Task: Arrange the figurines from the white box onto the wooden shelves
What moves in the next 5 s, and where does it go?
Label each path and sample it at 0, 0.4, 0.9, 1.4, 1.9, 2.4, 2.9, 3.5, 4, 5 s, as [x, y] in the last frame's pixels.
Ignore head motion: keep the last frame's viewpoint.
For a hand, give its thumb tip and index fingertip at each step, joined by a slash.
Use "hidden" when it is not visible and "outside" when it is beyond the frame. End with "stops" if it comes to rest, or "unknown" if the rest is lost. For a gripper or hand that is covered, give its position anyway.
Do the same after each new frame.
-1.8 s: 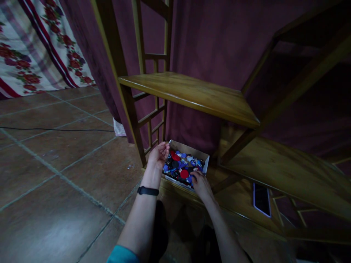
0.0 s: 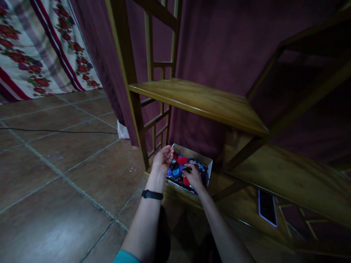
small white and blue figurine: hidden hidden hidden hidden hidden hidden hidden hidden [196, 173] [202, 183]
left hand: [170, 150]/[169, 147] [171, 150]/[170, 147] [170, 150]/[170, 147] [170, 150]/[169, 147] [171, 150]/[170, 147] [170, 150]/[169, 147] [170, 150]/[169, 147] [172, 151]/[171, 147] [173, 151]/[173, 148] [205, 182]/[203, 179]
right hand: [185, 171]/[185, 167] [178, 171]/[179, 167] [176, 173]/[176, 168] [181, 174]/[178, 167] [182, 173]/[178, 169] [202, 170]/[201, 166] [202, 169]/[201, 167] [198, 168]/[196, 163] [196, 172]/[196, 167] [205, 183]/[204, 182]

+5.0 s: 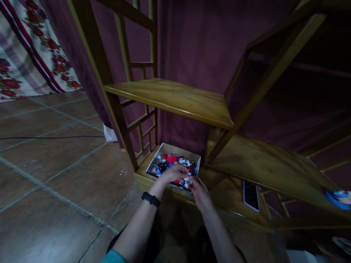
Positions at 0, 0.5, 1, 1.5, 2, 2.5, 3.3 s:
small white and blue figurine: [189, 179] [185, 171] [191, 178] [173, 209] [176, 214] stops
left hand: [191, 177]/[190, 175] [186, 170]/[184, 168] [183, 170]/[181, 168] unknown
right hand: [191, 179]/[190, 178] [189, 178]/[189, 174] [190, 180]/[190, 179] [174, 212]/[173, 211] [177, 219]/[175, 217] stops

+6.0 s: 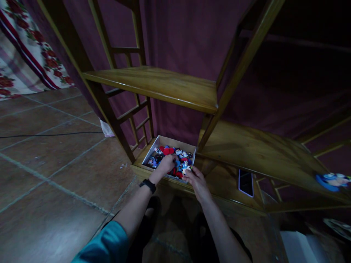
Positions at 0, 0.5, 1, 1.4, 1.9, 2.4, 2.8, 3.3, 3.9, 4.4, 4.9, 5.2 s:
small white and blue figurine: [186, 169] [186, 165] [185, 165] [185, 164] [183, 164] [182, 160] [181, 160] [183, 161] [181, 162] [178, 168] [182, 195] [183, 195]
round blue figurine base: [178, 164] [179, 165] [180, 168] [181, 168] [179, 168] [179, 166] [180, 166] [180, 167] [180, 167] [178, 174] [183, 204] [184, 203]
left hand: [176, 165]/[179, 163] [179, 164]/[178, 162] [181, 165]/[178, 163] [181, 163]/[179, 163] [179, 165]/[177, 164] [178, 163]/[177, 160] [179, 164]/[177, 161] [179, 164]/[178, 162] [178, 165]/[176, 161] [179, 169]/[177, 168] [183, 202]/[182, 196] [184, 203]/[182, 198]
right hand: [186, 170]/[186, 168] [186, 165]/[187, 161] [186, 165]/[186, 161] [186, 165]/[186, 161] [183, 167]/[183, 161] [184, 165]/[185, 157] [184, 164]/[184, 160] [184, 164]/[183, 161] [183, 165]/[182, 162] [183, 173]/[182, 166] [187, 206]/[188, 191] [187, 206]/[186, 198]

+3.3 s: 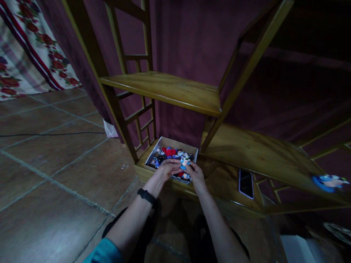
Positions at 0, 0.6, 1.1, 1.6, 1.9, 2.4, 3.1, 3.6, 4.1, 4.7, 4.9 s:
small white and blue figurine: [185, 161] [184, 162] [182, 167] [185, 194] [186, 194] [187, 194] [187, 195] [187, 193] [187, 192] [191, 193] [191, 194]
round blue figurine base: [183, 167] [183, 167] [181, 173] [186, 201] stops
left hand: [182, 164]/[180, 162] [181, 165]/[179, 162] [183, 168]/[180, 168] [186, 200]/[185, 195] [187, 201]/[185, 197] [189, 200]/[187, 194] [190, 200]/[187, 197] [190, 202]/[187, 193] [189, 200]/[187, 191] [187, 201]/[184, 186] [187, 200]/[183, 189]
right hand: [186, 165]/[185, 162] [186, 165]/[185, 162] [186, 173]/[185, 166] [191, 204]/[190, 190] [190, 204]/[189, 197] [191, 202]/[190, 194] stops

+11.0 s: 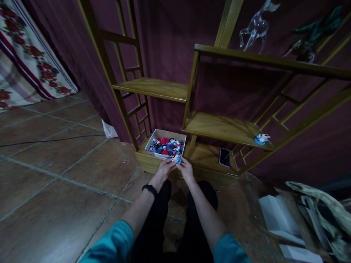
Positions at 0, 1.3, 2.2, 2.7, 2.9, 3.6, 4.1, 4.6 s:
small white and blue figurine: [177, 158] [179, 160] [179, 160] [179, 159] [180, 159] [183, 159] stops
right hand: [176, 165]/[179, 157] [181, 162]/[181, 159] [181, 162]/[181, 160] [179, 163]/[180, 158] [181, 162]/[181, 158] [183, 161]/[183, 159] [184, 163]/[184, 160] [186, 162]/[185, 159]

